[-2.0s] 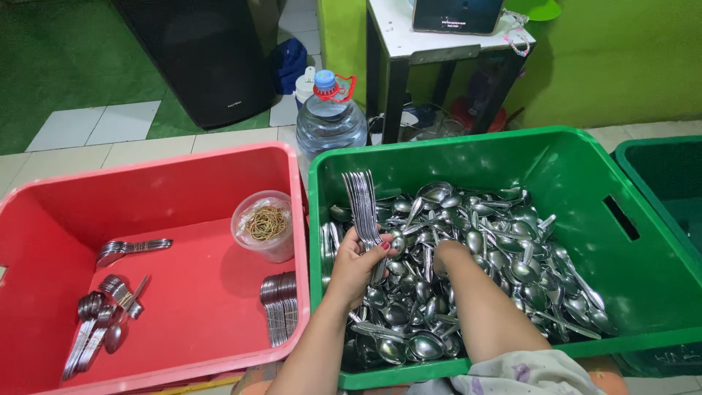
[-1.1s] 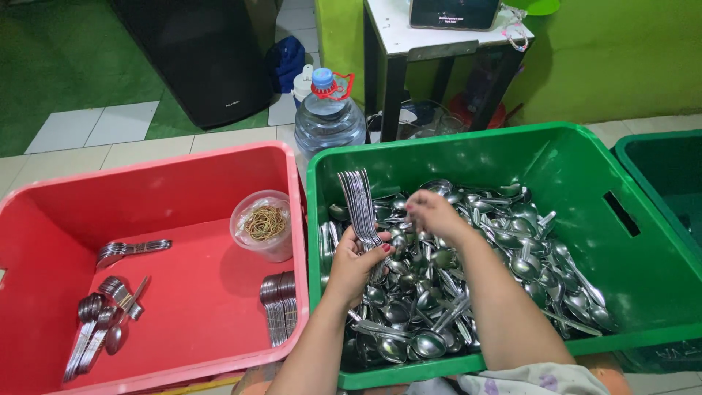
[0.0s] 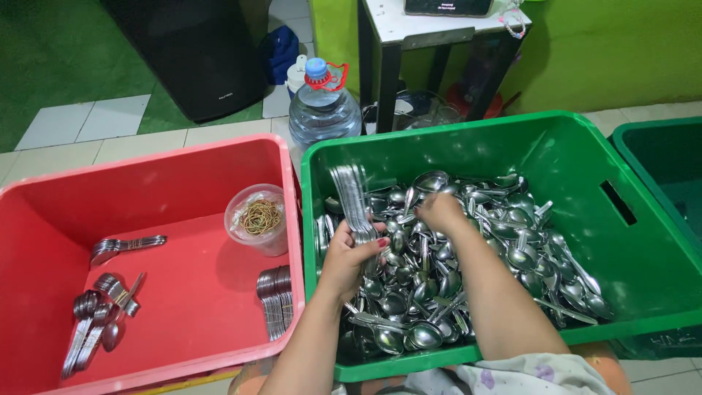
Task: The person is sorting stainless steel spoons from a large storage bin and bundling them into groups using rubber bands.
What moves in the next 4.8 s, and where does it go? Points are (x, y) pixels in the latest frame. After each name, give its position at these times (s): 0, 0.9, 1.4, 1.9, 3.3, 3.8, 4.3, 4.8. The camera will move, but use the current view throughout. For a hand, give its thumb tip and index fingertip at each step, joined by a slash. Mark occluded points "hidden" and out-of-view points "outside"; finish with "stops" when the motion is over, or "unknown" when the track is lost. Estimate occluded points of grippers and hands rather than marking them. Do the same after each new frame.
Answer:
steel spoon: hidden hidden hidden hidden hidden (411, 203) (377, 201) hidden
right hand: (419, 215)/(423, 210) (417, 266)/(419, 264) (409, 220)/(404, 223) (383, 233)/(373, 224) (418, 244)/(417, 243) (416, 192)/(405, 196) (382, 206)/(381, 198) (386, 255)/(383, 238)

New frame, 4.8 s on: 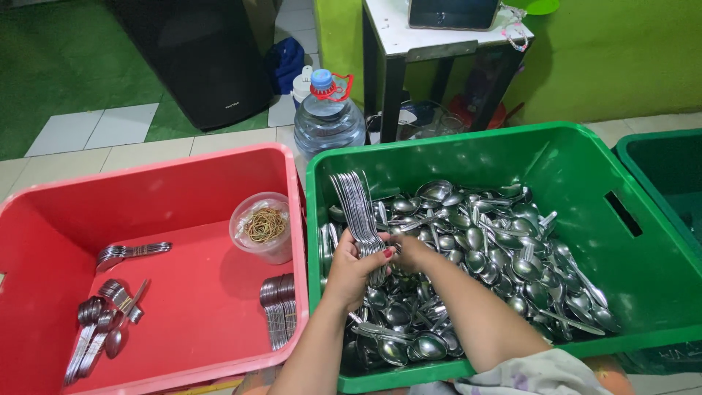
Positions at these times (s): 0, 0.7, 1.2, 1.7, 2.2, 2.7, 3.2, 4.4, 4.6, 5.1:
steel spoon: hidden hidden hidden hidden hidden hidden hidden hidden (431, 227) (429, 211)
right hand: (390, 265)/(388, 248) (387, 264)/(393, 262) (405, 268)/(406, 270) (397, 236)/(389, 227) (386, 242)/(381, 231) (392, 227)/(387, 232) (424, 274)/(434, 271) (431, 255)/(437, 247) (433, 225)/(431, 225) (436, 169)/(423, 170)

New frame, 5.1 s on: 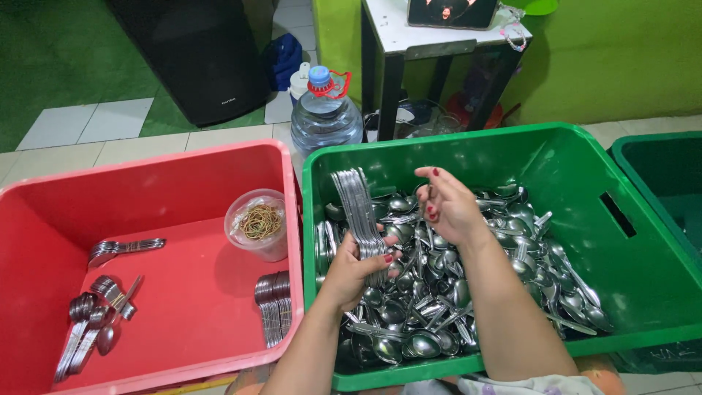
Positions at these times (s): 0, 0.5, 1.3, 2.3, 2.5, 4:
steel spoon: (427, 211) (391, 214) hidden hidden hidden hidden
steel spoon: hidden hidden hidden (408, 225) (415, 212) hidden
right hand: (435, 169)/(421, 170) (389, 201)/(387, 181) (417, 262)/(422, 265) (401, 205)/(397, 209) (409, 184)/(394, 181) (380, 264)/(380, 262)

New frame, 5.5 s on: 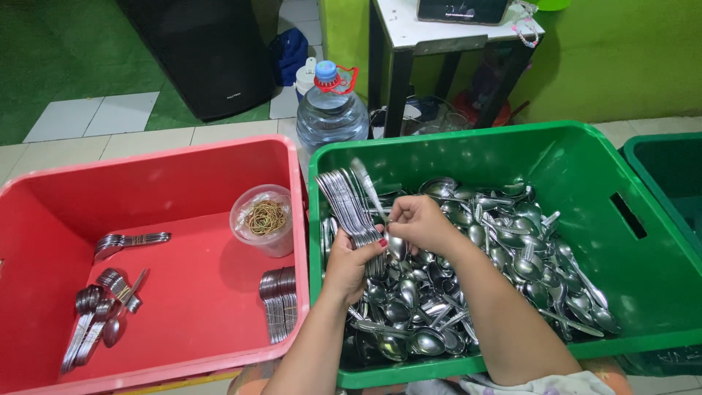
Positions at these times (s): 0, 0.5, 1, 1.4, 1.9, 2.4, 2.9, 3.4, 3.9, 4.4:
left hand: (387, 243)/(367, 227) (384, 243)/(362, 227) (393, 251)/(374, 233) (394, 252)/(373, 233) (393, 250)/(372, 230) (390, 245)/(372, 228) (391, 250)/(371, 228) (396, 255)/(374, 229) (393, 252)/(372, 229) (389, 252)/(368, 230)
right hand: (393, 231)/(392, 225) (376, 218)/(385, 237) (390, 271)/(395, 267) (401, 267)/(397, 260) (384, 201)/(380, 202) (375, 205)/(371, 209) (364, 219)/(365, 207) (385, 220)/(379, 220) (412, 266)/(420, 259) (416, 255)/(418, 255)

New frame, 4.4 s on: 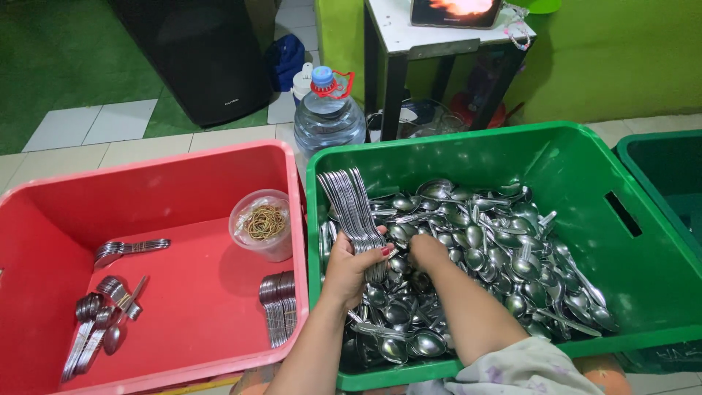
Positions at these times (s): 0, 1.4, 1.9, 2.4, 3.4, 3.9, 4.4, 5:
bunch of steel spoons: (354, 216) (349, 216) (355, 215) (355, 215) (355, 218) (362, 220) (374, 225) (378, 226)
steel spoon: hidden hidden hidden hidden (417, 228) (405, 226) (400, 214) hidden
left hand: (389, 252)/(368, 231) (366, 234)/(355, 228) (390, 244)/(373, 224) (387, 243)/(372, 219) (393, 250)/(372, 220) (396, 261)/(380, 231) (403, 273)/(387, 242) (403, 275)/(391, 244)
right hand: (416, 255)/(418, 256) (386, 246)/(379, 235) (402, 207)/(399, 203) (386, 260)/(384, 264) (408, 189)/(401, 185) (409, 176)/(392, 178) (383, 200)/(386, 183) (387, 199)/(395, 200)

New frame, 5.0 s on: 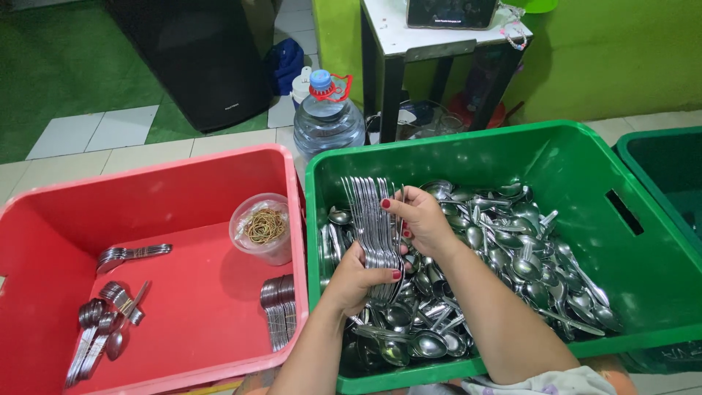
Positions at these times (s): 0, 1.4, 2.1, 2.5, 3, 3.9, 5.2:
bunch of steel spoons: (375, 228) (403, 239) (374, 218) stops
left hand: (401, 277)/(389, 246) (405, 303)/(414, 265) (397, 277)/(394, 236) (395, 273)/(388, 240) (393, 274)/(386, 241) (391, 274)/(387, 237) (394, 276)/(390, 230)
right hand: (383, 201)/(391, 202) (403, 192)/(395, 177) (398, 194)/(386, 184) (396, 196)/(390, 181) (396, 204)/(392, 179) (398, 202)/(399, 189) (394, 204)/(410, 192)

